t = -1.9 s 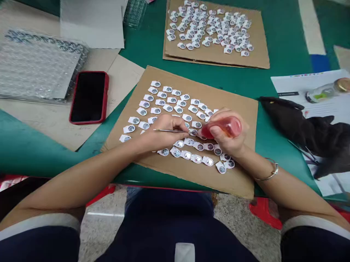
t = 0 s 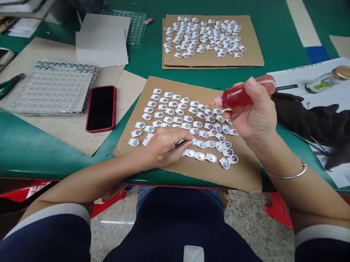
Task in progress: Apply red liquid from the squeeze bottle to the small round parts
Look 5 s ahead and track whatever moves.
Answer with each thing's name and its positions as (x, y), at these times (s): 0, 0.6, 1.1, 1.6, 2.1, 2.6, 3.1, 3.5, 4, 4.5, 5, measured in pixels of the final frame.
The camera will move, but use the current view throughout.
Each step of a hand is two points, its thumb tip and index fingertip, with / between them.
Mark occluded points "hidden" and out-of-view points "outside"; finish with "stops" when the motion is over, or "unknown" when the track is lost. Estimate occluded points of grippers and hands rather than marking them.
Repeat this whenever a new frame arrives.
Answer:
red squeeze bottle: (244, 93) (234, 109) (215, 122) (210, 126) (210, 127) (211, 125) (212, 125) (214, 126) (215, 129) stops
metal tweezers with yellow end: (174, 148) (177, 163) (180, 174) (182, 176) (182, 176) (181, 176) (181, 175) (181, 175) (182, 174) stops
left hand: (191, 143)/(193, 142) (183, 155)/(188, 155) (187, 155)/(187, 158) (190, 156)/(189, 157) (189, 156)/(189, 157) (189, 157)/(190, 157) (190, 157)/(189, 157) (189, 155)/(189, 157) stops
right hand: (250, 82)/(236, 89) (249, 100)/(226, 104) (208, 122)/(206, 119) (199, 127)/(202, 124) (198, 127)/(202, 124) (199, 125)/(202, 122) (200, 125)/(203, 122) (200, 129)/(205, 124) (199, 132)/(205, 125) stops

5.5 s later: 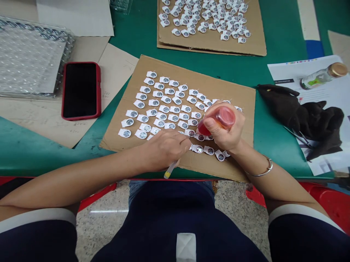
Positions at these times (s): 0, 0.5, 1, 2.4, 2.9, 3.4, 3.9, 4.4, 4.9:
red squeeze bottle: (218, 121) (221, 118) (222, 120) (215, 127) (216, 128) (228, 123) (269, 86) (258, 90) (253, 92)
metal tweezers with yellow end: (176, 162) (173, 155) (170, 144) (168, 133) (168, 132) (168, 130) (104, 57) (110, 64) (111, 66)
left hand: (180, 144)/(181, 150) (181, 143)/(181, 148) (181, 141)/(184, 144) (183, 138)/(187, 138) (181, 136)/(185, 136) (182, 135)/(185, 134) (137, 62)/(133, 58) (126, 63)/(128, 62) (127, 66)/(128, 63)
right hand: (203, 122)/(207, 118) (211, 118)/(212, 115) (212, 122)/(212, 116) (200, 129)/(205, 122) (200, 130)/(204, 122) (227, 123)/(221, 116) (292, 71)/(261, 88) (272, 73)/(253, 91) (269, 77)/(251, 90)

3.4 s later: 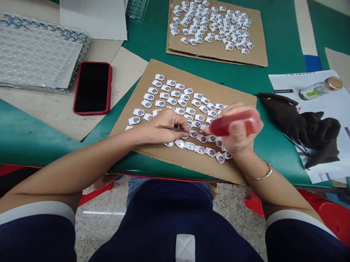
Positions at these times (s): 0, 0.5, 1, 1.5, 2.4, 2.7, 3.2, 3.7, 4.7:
red squeeze bottle: (232, 124) (268, 96) (256, 99) (252, 100) (251, 101) (250, 100) (305, 85) (311, 123) (293, 122)
metal tweezers with yellow end: (173, 129) (122, 58) (125, 65) (125, 67) (127, 68) (127, 69) (128, 58) (200, 82) (315, 121)
dark brown cloth: (307, 130) (307, 130) (307, 130) (307, 130) (307, 130) (307, 130) (307, 130) (307, 130) outside
left hand: (186, 135)/(189, 134) (150, 64)/(147, 61) (139, 65)/(141, 64) (140, 68)/(141, 65) (140, 66)/(144, 68) (142, 70)/(145, 68) (149, 62)/(154, 60) unknown
right hand: (231, 124)/(226, 118) (292, 81)/(262, 96) (273, 82)/(255, 98) (270, 85)/(253, 97) (269, 85)/(252, 96) (268, 85)/(251, 96) outside/(312, 77) (334, 126)/(335, 127) outside/(347, 151)

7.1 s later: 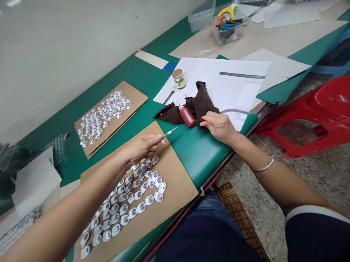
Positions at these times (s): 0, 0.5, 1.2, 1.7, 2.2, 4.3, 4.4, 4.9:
red squeeze bottle: (187, 116) (187, 116) (187, 116) (187, 116) (187, 116) (168, 117) (167, 118) (160, 123)
metal tweezers with yellow end: (161, 138) (175, 138) (189, 134) (162, 140) (154, 158) (64, 219) (62, 219) (63, 216)
dark brown cloth: (200, 106) (200, 104) (198, 107) (199, 106) (197, 110) (186, 122) stops
left hand: (163, 135)/(164, 143) (178, 138)/(179, 146) (188, 138)/(188, 137) (163, 143)/(163, 143) (156, 157)/(164, 161) (61, 210)/(62, 208) (61, 210)/(62, 208) (62, 208)/(66, 206)
right hand: (202, 123)/(203, 125) (200, 130)/(194, 122) (198, 132)/(202, 131) (199, 124)/(203, 126) (201, 123)/(200, 117) (154, 121)/(157, 119) (154, 121)/(157, 119) (143, 129)/(149, 125)

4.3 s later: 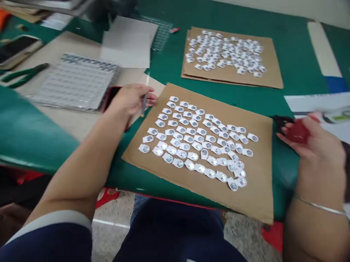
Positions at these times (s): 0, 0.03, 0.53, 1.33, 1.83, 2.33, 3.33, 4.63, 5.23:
red squeeze bottle: (301, 130) (296, 129) (293, 126) (301, 127) (331, 125) (327, 124) (308, 100) (250, 156) (237, 161)
metal tweezers with yellow end: (145, 99) (144, 98) (146, 96) (148, 91) (141, 74) (126, 64) (192, 146) (189, 203) (190, 216)
left hand: (149, 90)/(152, 91) (149, 90)/(152, 91) (148, 90)/(155, 92) (155, 88)/(150, 65) (148, 78)/(145, 60) (136, 72)/(142, 65) (212, 147)/(214, 145) (205, 186)/(204, 185) (205, 194)/(204, 191)
right hand: (302, 121)/(300, 121) (302, 121)/(300, 121) (294, 118)/(289, 118) (304, 119)/(298, 121) outside/(343, 117) (348, 113)/(331, 117) (346, 98)/(297, 100) (245, 162)/(238, 151) (222, 170)/(225, 162)

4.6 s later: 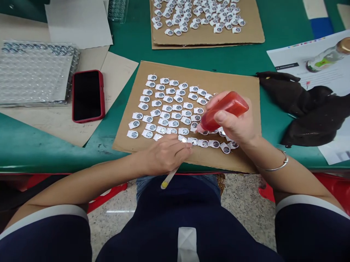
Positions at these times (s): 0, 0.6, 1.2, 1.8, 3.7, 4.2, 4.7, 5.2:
red squeeze bottle: (223, 112) (211, 123) (211, 124) (211, 123) (219, 128) (220, 129) (282, 97) (248, 156)
metal tweezers with yellow end: (174, 171) (177, 182) (177, 181) (176, 181) hidden (168, 159) (168, 148) (168, 137)
left hand: (188, 153)/(187, 153) (189, 161)/(189, 158) stops
right hand: (212, 115)/(209, 109) (197, 131)/(200, 124) (196, 130)/(198, 124) (195, 129)/(199, 124) (199, 145)/(205, 129) (199, 143)/(205, 129) (275, 98)/(256, 99) (254, 156)/(249, 143)

